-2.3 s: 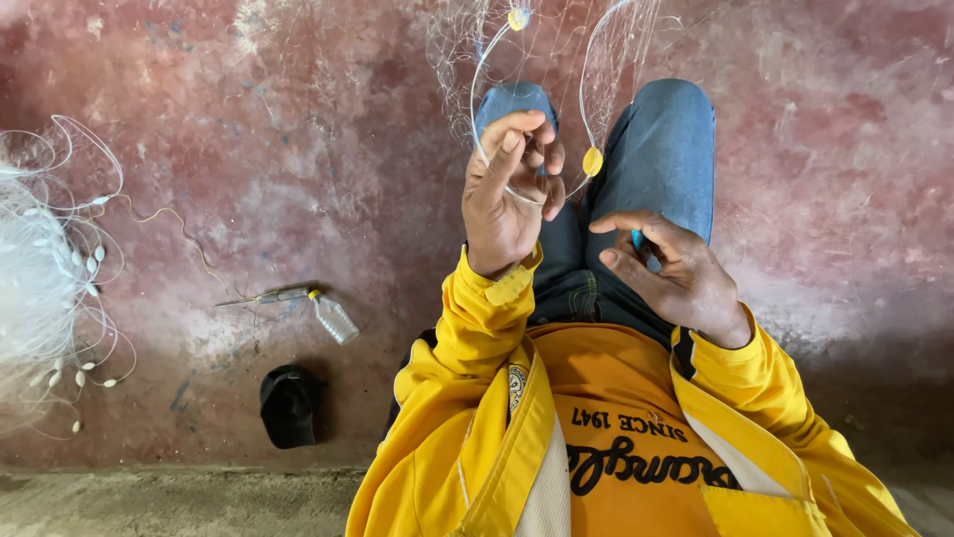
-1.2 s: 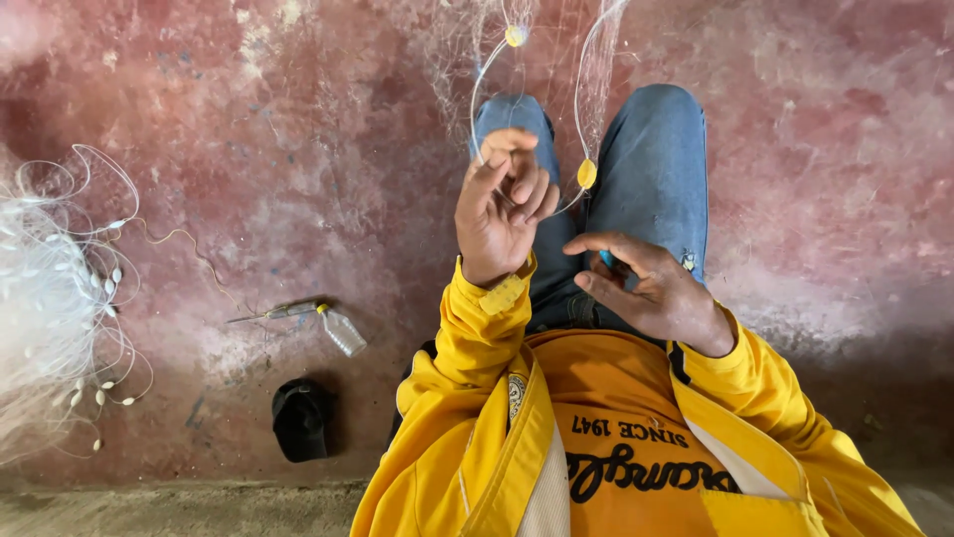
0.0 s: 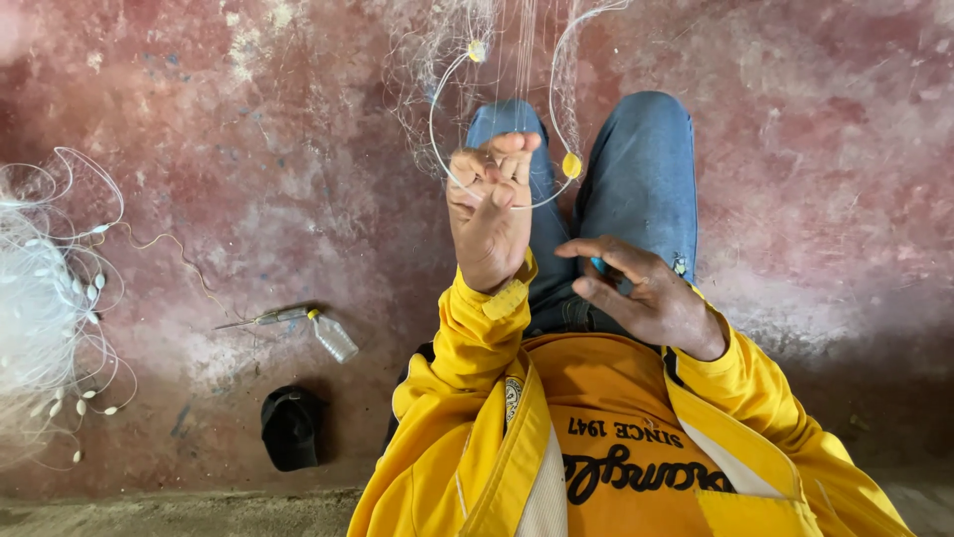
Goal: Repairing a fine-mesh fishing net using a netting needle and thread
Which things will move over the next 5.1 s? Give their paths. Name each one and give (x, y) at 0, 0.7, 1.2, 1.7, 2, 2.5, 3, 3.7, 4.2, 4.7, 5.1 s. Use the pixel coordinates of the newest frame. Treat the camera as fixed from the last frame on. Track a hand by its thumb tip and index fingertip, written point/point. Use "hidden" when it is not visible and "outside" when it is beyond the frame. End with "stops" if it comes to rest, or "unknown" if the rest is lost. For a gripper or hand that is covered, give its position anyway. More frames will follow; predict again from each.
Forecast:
blue netting needle: (602, 267) (632, 164) (615, 165) (819, 239) (647, 346) (662, 237) (621, 208) (697, 293) (686, 318) (657, 295) (646, 294)
fine-mesh fishing net with white cord and yellow floats: (504, 92) (536, 98) (559, 95) (536, 93) (536, 91) (540, 96) (561, 96) (568, 93) (554, 96) (529, 88) (524, 92)
left hand: (509, 192)/(489, 185) (538, 215)/(519, 201) (568, 224)/(552, 200) (559, 198)/(540, 176) (557, 201)/(552, 172) (573, 207)/(552, 190) (579, 216)/(568, 194) (581, 198)/(564, 194) (572, 200)/(551, 191) (547, 190)/(523, 189) (530, 197)/(508, 189)
right hand: (577, 280)/(555, 242) (620, 169)/(623, 142) (615, 198)/(614, 130) (853, 268)/(871, 248) (639, 355)/(628, 356) (667, 238)/(645, 237) (612, 210)/(614, 193) (714, 322)/(719, 311) (688, 349)/(669, 346) (651, 298)/(617, 303) (640, 297)/(605, 302)

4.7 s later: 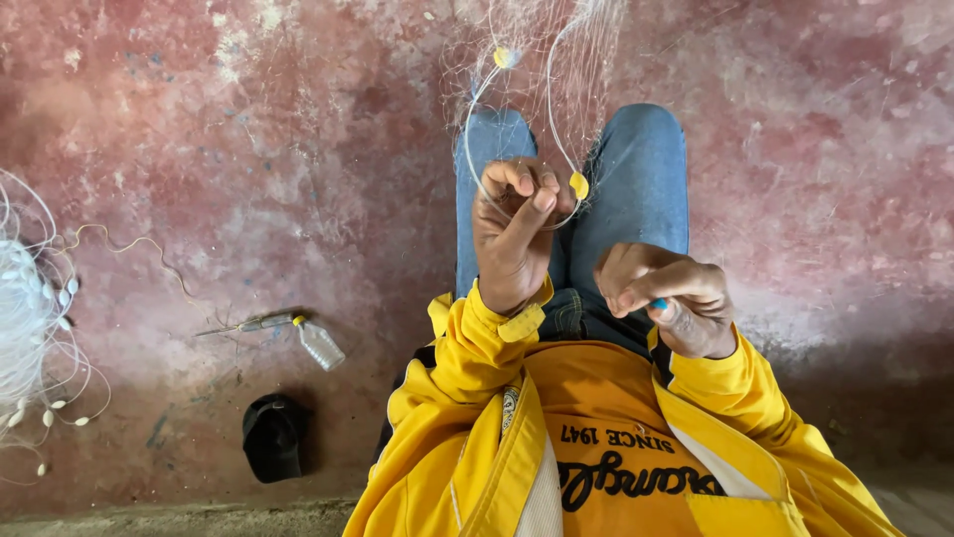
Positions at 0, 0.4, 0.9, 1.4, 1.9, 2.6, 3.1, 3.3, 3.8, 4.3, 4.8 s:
blue netting needle: (657, 303) (648, 302) (634, 314) (629, 326) (670, 394) (631, 370) (643, 337) (663, 327) (635, 242) (611, 169) (586, 187)
left hand: (547, 198)/(523, 196) (531, 204)/(508, 196) (529, 203)/(523, 196) (530, 196)/(527, 194) (555, 193)/(523, 196) (544, 194)/(515, 181) (549, 188)/(535, 194) (534, 186)/(529, 200) (522, 191)/(511, 209) (531, 191)/(516, 211) (538, 192)/(522, 206)
right hand: (652, 305)/(618, 311) (642, 305)/(607, 310) (630, 315)/(593, 317) (627, 327)/(591, 330) (716, 439)/(645, 448) (632, 394)/(595, 412) (615, 394)/(617, 403) (678, 371)/(698, 387) (624, 316)/(593, 309) (589, 173)/(570, 152) (587, 198)/(579, 174)

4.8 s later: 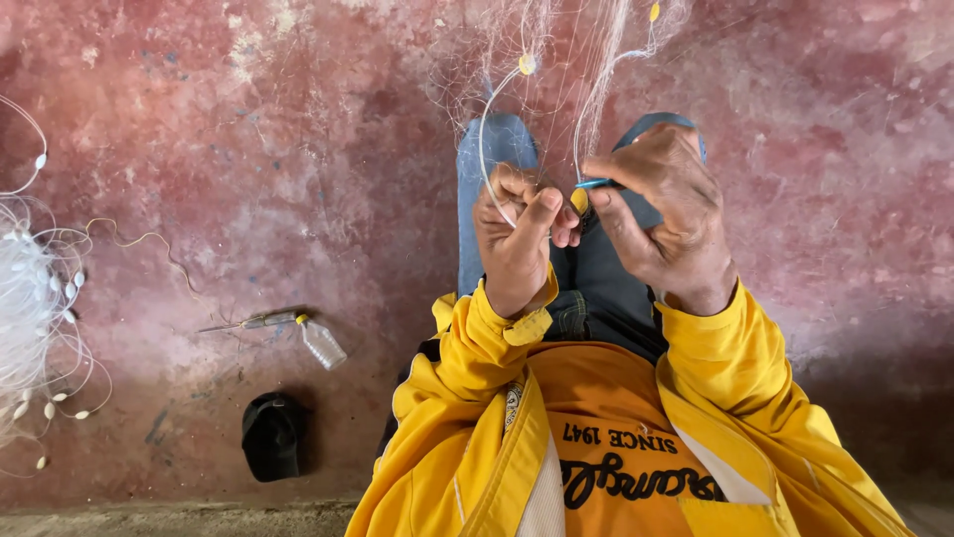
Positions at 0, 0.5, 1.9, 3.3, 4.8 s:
blue netting needle: (599, 183) (675, 205) (591, 188) (595, 180) (664, 243)
left hand: (551, 189)/(534, 203) (537, 181)/(519, 198) (561, 187)/(541, 205) (568, 181)/(549, 197) (565, 155)/(587, 149)
right hand: (600, 194)/(592, 171) (662, 209)/(667, 200) (603, 197)/(589, 158) (608, 182)/(606, 168) (630, 241)/(625, 238)

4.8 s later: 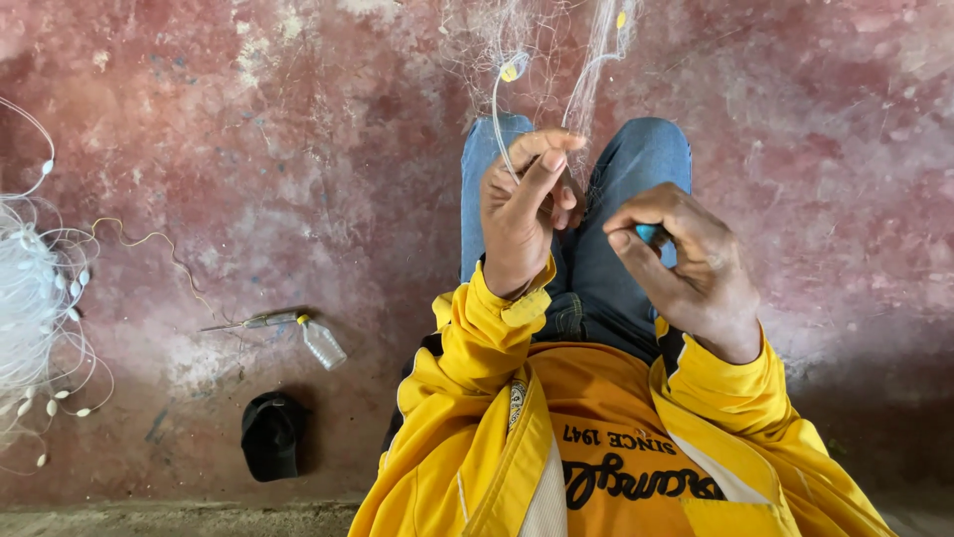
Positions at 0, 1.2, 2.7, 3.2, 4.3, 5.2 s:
blue netting needle: (650, 236) (618, 313) (691, 195) (711, 131) (750, 153) (778, 307)
fine-mesh fishing net with white cord and yellow floats: (547, 90) (529, 99) (632, 62) (624, 61) (601, 72) (606, 79)
left hand: (556, 151)/(577, 145) (573, 163)/(573, 146) (658, 156)/(649, 157) (630, 133)/(625, 155) (611, 123)/(609, 142) (620, 134)/(630, 126)
right hand: (618, 234)/(613, 231) (579, 295)/(561, 282) (702, 203)/(678, 175) (690, 125)/(663, 123) (787, 168)/(779, 162) (806, 328)/(786, 340)

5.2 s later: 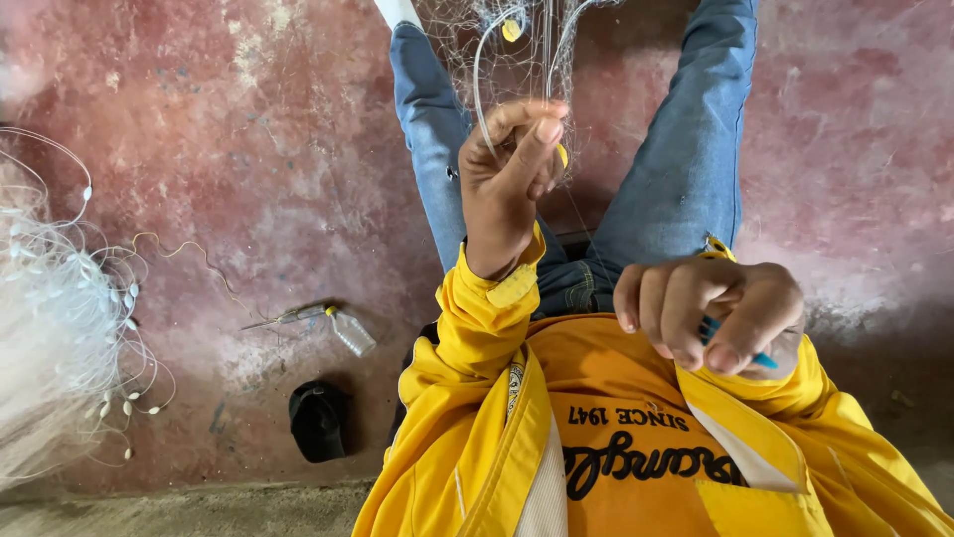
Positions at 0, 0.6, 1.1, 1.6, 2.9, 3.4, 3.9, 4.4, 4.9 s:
blue netting needle: (718, 333) (696, 390) (693, 377) (591, 217) (564, 141) (656, 357) (600, 409) (578, 477) (657, 438)
left hand: (549, 124)/(559, 113) (534, 142)/(544, 122) (571, 172)/(548, 144) (526, 154)/(539, 163) (524, 156)/(539, 160) (523, 144)/(533, 160) (528, 142)/(559, 137) (546, 150)/(552, 143) (553, 167)/(541, 166)
right hand: (750, 359)/(729, 372) (693, 397)/(667, 411) (715, 405)/(681, 431) (603, 199)/(584, 194) (536, 173)/(538, 156) (664, 386)/(632, 382) (607, 442)/(567, 431) (597, 480)/(565, 478) (678, 471)/(628, 465)

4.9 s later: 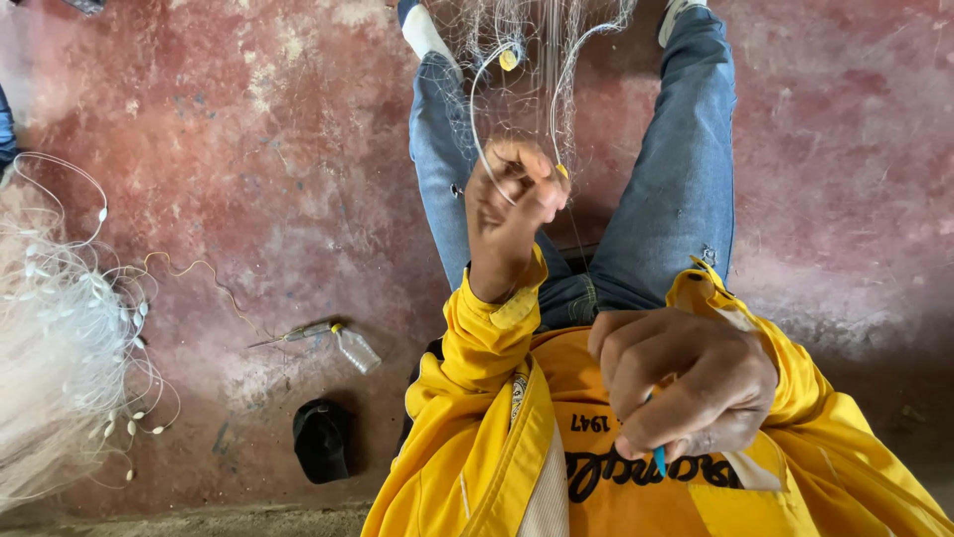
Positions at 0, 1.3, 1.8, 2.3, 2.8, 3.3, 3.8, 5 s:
blue netting needle: (653, 425) (565, 186) (727, 259) (791, 355) (699, 399) (697, 364) (676, 337) (574, 159)
fine-mesh fishing net with white cord and yellow floats: (522, 87) (549, 83) (530, 84) (540, 81) (530, 82) stops
left hand: (551, 178)/(540, 177) (535, 175)/(549, 184) (520, 152)/(526, 167) (551, 158)/(566, 149) (539, 145)/(546, 145) (540, 156)/(543, 155) (521, 160)/(524, 175) (500, 155)/(512, 182)
right hand: (672, 456)/(626, 453) (574, 192)/(552, 158) (753, 295)/(777, 277) (757, 366)/(843, 400) (721, 425)/(722, 430) (763, 401)/(709, 395) (649, 310)/(656, 312) (578, 164)/(578, 144)

